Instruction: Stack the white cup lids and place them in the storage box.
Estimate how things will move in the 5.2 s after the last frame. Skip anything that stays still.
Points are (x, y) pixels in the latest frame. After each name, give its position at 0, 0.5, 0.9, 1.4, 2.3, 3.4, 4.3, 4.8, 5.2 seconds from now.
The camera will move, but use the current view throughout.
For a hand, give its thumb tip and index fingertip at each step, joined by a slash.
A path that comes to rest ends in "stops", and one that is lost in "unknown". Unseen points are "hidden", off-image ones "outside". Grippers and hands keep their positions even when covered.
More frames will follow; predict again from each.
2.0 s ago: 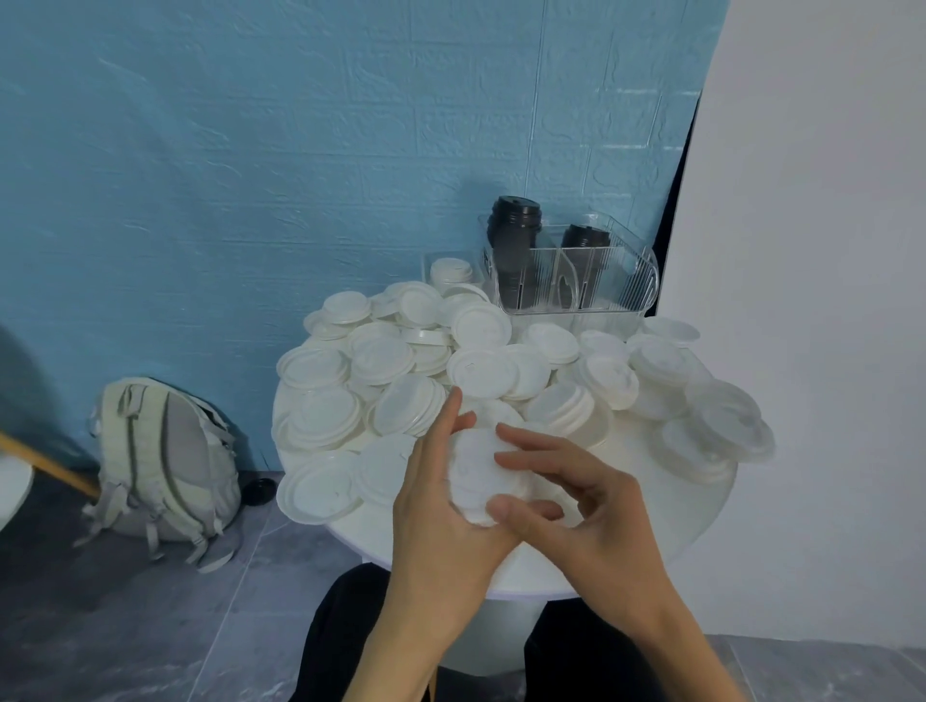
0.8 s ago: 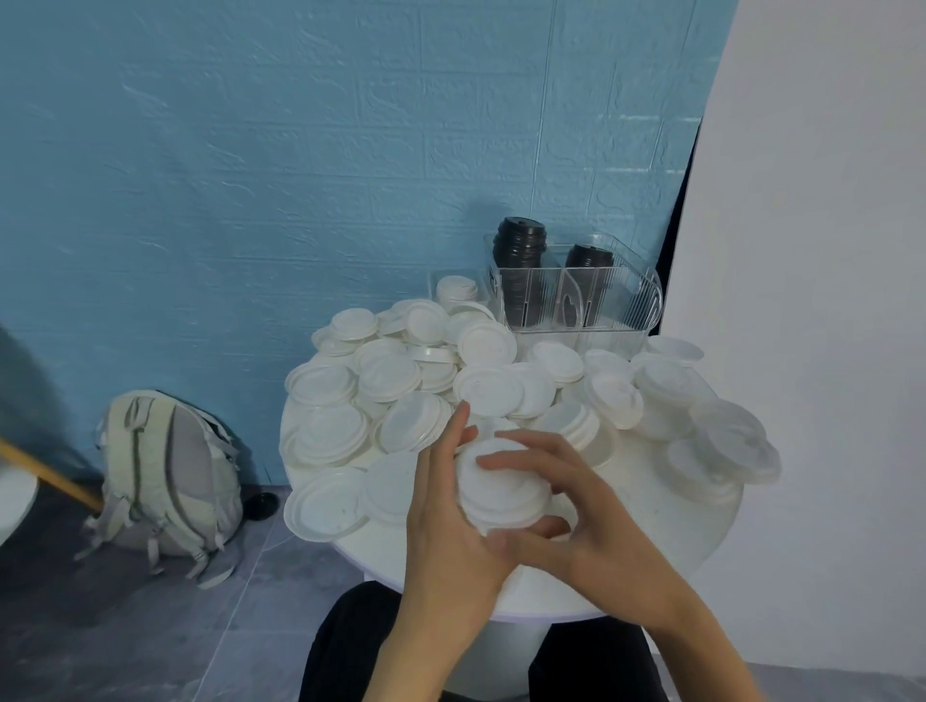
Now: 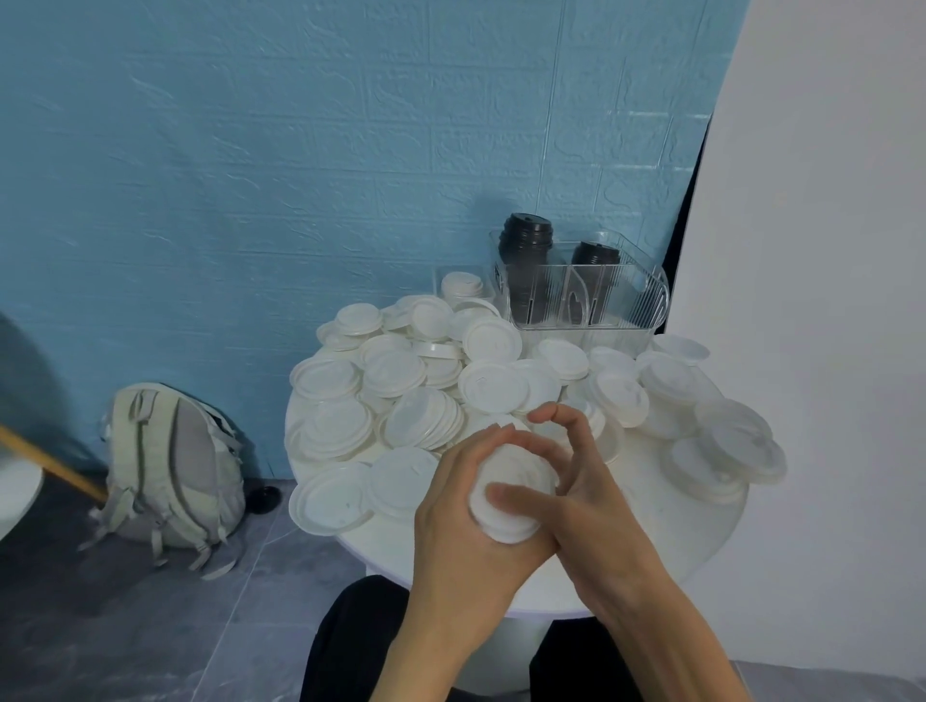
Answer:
tall stack of white cup lids: (511, 496) (499, 494) (502, 499) (505, 488) (520, 491) (515, 479) (506, 482) (517, 469) (513, 465)
small bunch of white lids: (577, 418) (577, 418) (570, 428) (562, 395) (517, 470) hidden hidden hidden hidden
small bunch of white lids: hidden hidden hidden hidden hidden (575, 417) (511, 440) (520, 454) (517, 453)
left hand: (558, 525)/(522, 435) (548, 528)/(504, 444) (555, 533)/(506, 445) (564, 521)/(498, 429) (596, 524)/(524, 422) (571, 518)/(514, 430) (564, 495)/(503, 417) (572, 502)/(518, 406) (567, 483)/(526, 414)
right hand: (493, 503)/(526, 422) (560, 427)/(582, 374) (546, 450)/(568, 388) (548, 439)/(578, 369) (514, 477)/(516, 427) (545, 435)/(576, 379) (505, 472)/(526, 394) (513, 502)/(508, 416) (523, 467)/(514, 406)

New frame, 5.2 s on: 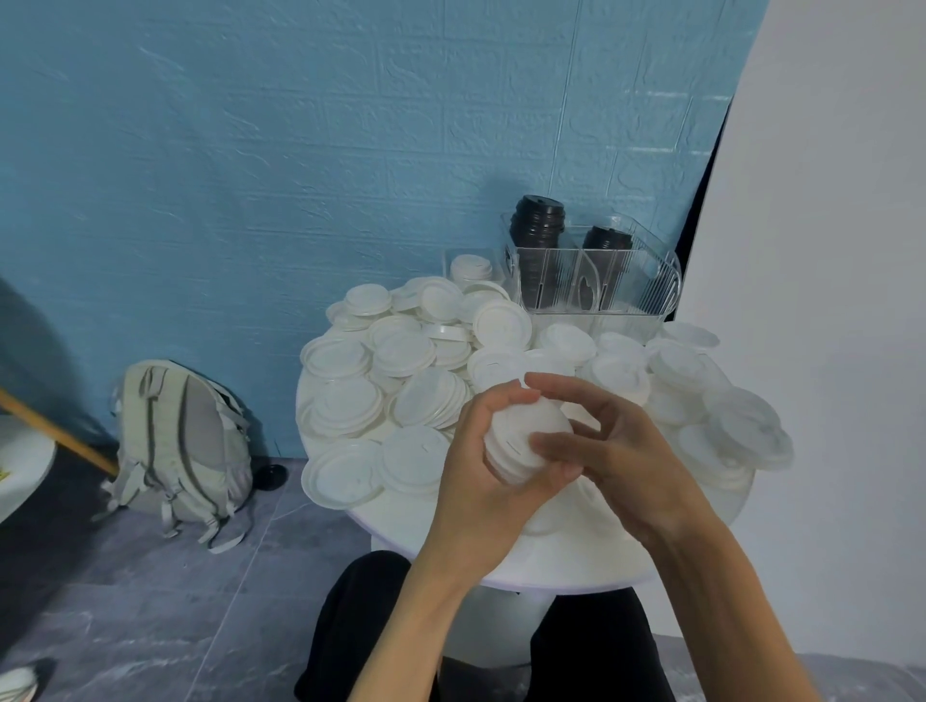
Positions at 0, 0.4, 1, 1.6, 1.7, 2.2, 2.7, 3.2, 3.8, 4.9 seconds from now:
tall stack of white cup lids: (524, 444) (525, 439) (508, 440) (514, 442) (511, 441) (521, 456) (498, 437) (501, 437) (504, 450) (485, 433)
small bunch of white lids: hidden hidden (613, 496) (617, 440) (599, 424) (529, 435) hidden hidden hidden hidden
small bunch of white lids: hidden hidden hidden (606, 505) (606, 505) (606, 505) (606, 505) (617, 494) (533, 438) hidden
small bunch of white lids: hidden hidden hidden hidden hidden hidden (537, 505) (537, 505) hidden (557, 473)
left hand: (578, 462)/(538, 394) (584, 466)/(533, 385) (563, 469)/(513, 395) (567, 471)/(519, 396) (570, 466)/(518, 391) (575, 476)/(523, 383) (550, 462)/(502, 401) (550, 461)/(506, 400) (572, 478)/(524, 381) (533, 457)/(490, 401)
right hand: (533, 447)/(526, 387) (524, 453)/(540, 368) (584, 557)/(603, 440) (580, 472)/(625, 396) (567, 462)/(608, 384) (505, 473)/(507, 413) (569, 447)/(576, 392) (593, 535)/(604, 458) (522, 479)/(531, 406) (534, 527)/(552, 420)

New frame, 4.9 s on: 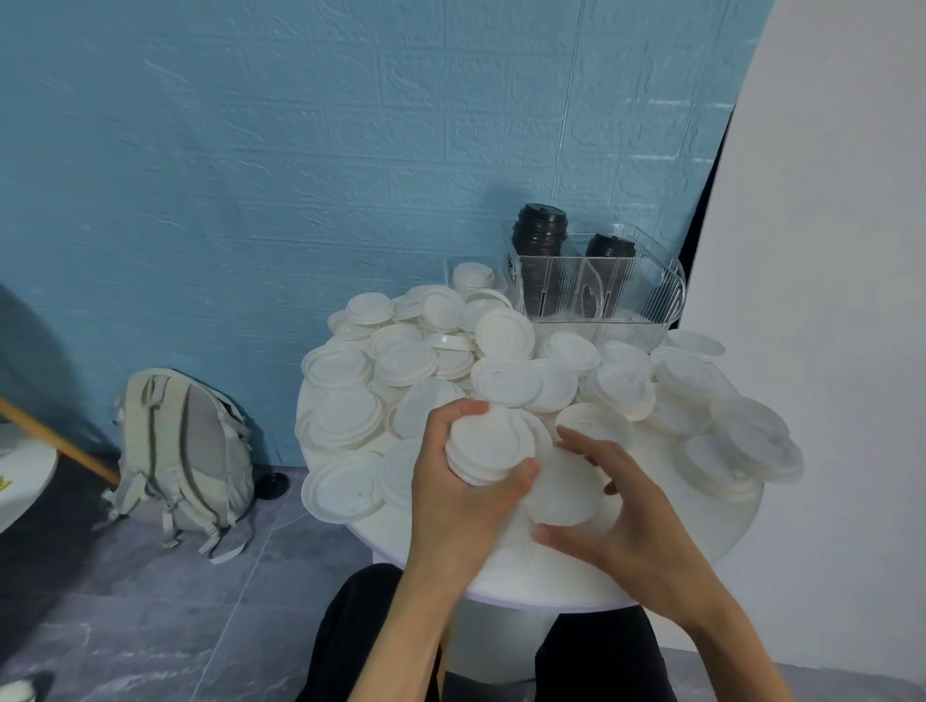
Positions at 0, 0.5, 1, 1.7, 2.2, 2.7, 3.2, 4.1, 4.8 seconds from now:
tall stack of white cup lids: (488, 446) (509, 453) (516, 456) (478, 441) (475, 440) (474, 446) (493, 473) (524, 523) (549, 524)
small bunch of white lids: (561, 488) (557, 430) (520, 440) hidden hidden hidden hidden hidden hidden
small bunch of white lids: hidden hidden hidden (509, 532) (521, 536) (542, 526) (590, 479) (545, 505) (551, 507)
left hand: (537, 471)/(493, 414) (579, 479)/(520, 395) (563, 485)/(527, 410) (528, 460)/(477, 414) (524, 463)/(475, 413) (526, 471)/(479, 422) (542, 515)/(505, 455) (561, 575)/(539, 441) (591, 578)/(545, 438)
right hand: (539, 544)/(556, 433) (552, 476)/(568, 393) (510, 482)/(510, 402) (477, 576)/(511, 467) (507, 589)/(506, 498) (534, 577)/(534, 497) (588, 516)/(583, 448) (541, 552)/(538, 461) (545, 562)/(528, 468)

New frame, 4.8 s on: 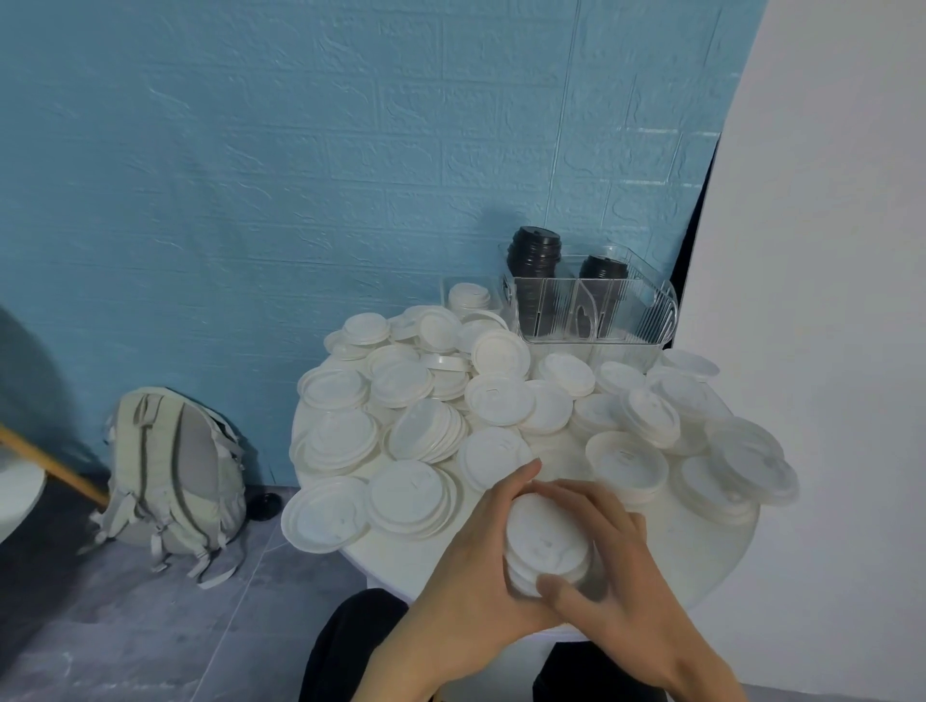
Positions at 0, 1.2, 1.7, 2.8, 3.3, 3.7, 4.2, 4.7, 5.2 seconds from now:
small bunch of white lids: (495, 457) (495, 457) (495, 457) (520, 445) (543, 492) (541, 545) (538, 554) (528, 566) hidden
left hand: (588, 606)/(541, 462) (581, 575)/(538, 462) (583, 582)/(541, 500) (588, 585)/(543, 497) (593, 592)/(522, 474) (597, 607)/(539, 478) (571, 580)/(528, 468) (580, 585)/(537, 474) (369, 545)/(304, 482)
right hand: (541, 589)/(524, 493) (526, 565)/(512, 498) (468, 464)/(486, 398) (491, 464)/(499, 409) (528, 515)/(526, 447) (505, 570)/(503, 515) (507, 587)/(508, 520) (509, 580)/(512, 522) (500, 586)/(513, 515)

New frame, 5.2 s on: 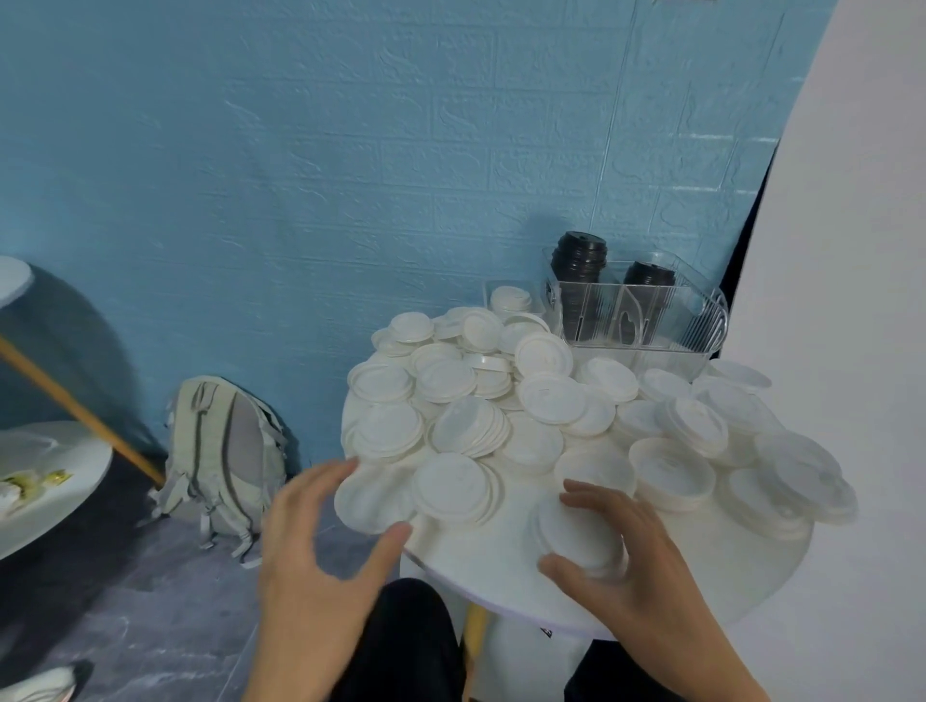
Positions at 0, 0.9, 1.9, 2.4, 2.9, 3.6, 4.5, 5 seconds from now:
tall stack of white cup lids: (579, 537) (575, 535) (608, 551) (590, 543) (579, 541) (568, 534) (584, 548) (578, 537)
small bunch of white lids: (375, 498) (369, 502) (590, 524) (575, 530) (568, 528) hidden hidden hidden
small bunch of white lids: (451, 486) (451, 486) (451, 486) (451, 486) (451, 486) (466, 491) (574, 528) (574, 526)
left hand: (420, 527)/(362, 464) (387, 531)/(345, 484) (637, 587)/(640, 463) (594, 549)/(606, 516) (593, 564)/(613, 534) (497, 502)/(462, 447) (620, 585)/(606, 511) (620, 581)/(606, 499)
right hand: (545, 576)/(558, 510) (545, 577)/(566, 507) (546, 603)/(591, 482) (552, 587)/(572, 500) (549, 578)/(568, 507) (547, 593)/(568, 509) (549, 586)/(574, 487) (547, 579)/(573, 488)

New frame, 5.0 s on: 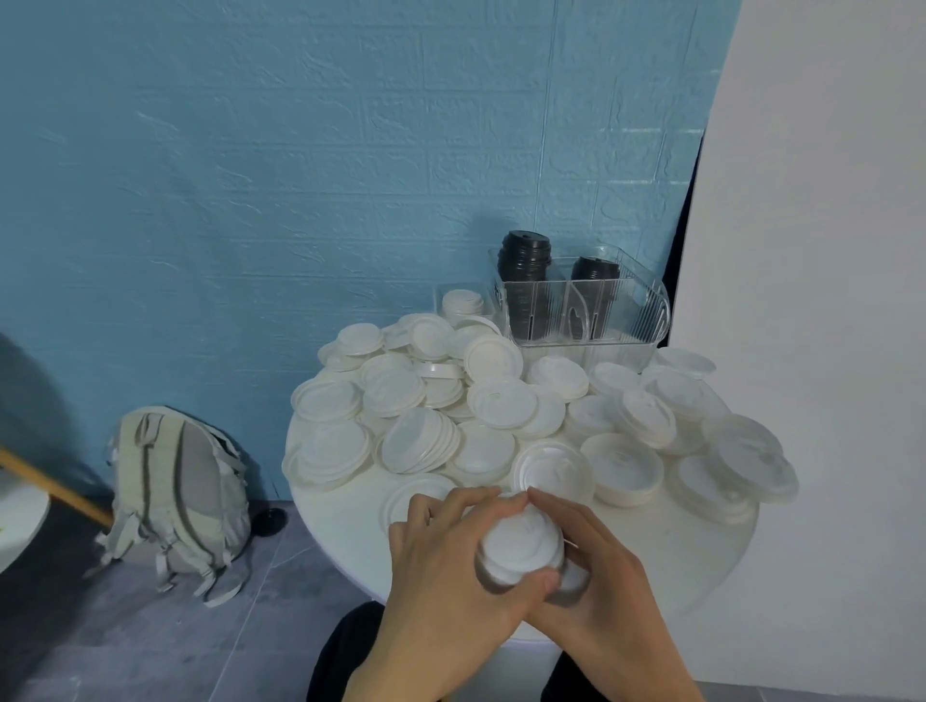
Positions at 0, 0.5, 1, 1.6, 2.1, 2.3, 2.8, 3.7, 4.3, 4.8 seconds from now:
tall stack of white cup lids: (527, 549) (515, 541) (514, 541) (532, 567) (524, 547) (524, 546) (521, 541) (514, 536) (513, 538) (519, 563)
small bunch of white lids: (415, 502) (421, 511) (413, 504) (528, 511) (521, 521) (522, 521) (521, 517) hidden hidden hidden
small bunch of white lids: (331, 450) (331, 450) (331, 450) (331, 450) (331, 450) (331, 450) (331, 450) (336, 453) (347, 453) (502, 528)
left hand: (568, 592)/(551, 506) (451, 552)/(436, 485) (420, 517)/(418, 496) (532, 532)/(501, 467) (522, 530)/(510, 482) (525, 531)/(515, 486) (526, 532)/(516, 492) (372, 465)/(345, 428) (382, 463)/(351, 428) (542, 587)/(525, 503)
right hand: (498, 597)/(522, 496) (492, 618)/(520, 499) (494, 618)/(520, 498) (491, 612)/(531, 490) (489, 602)/(532, 483) (488, 597)/(528, 486) (509, 574)/(526, 490) (503, 579)/(523, 493) (499, 581)/(521, 494) (492, 590)/(513, 496)

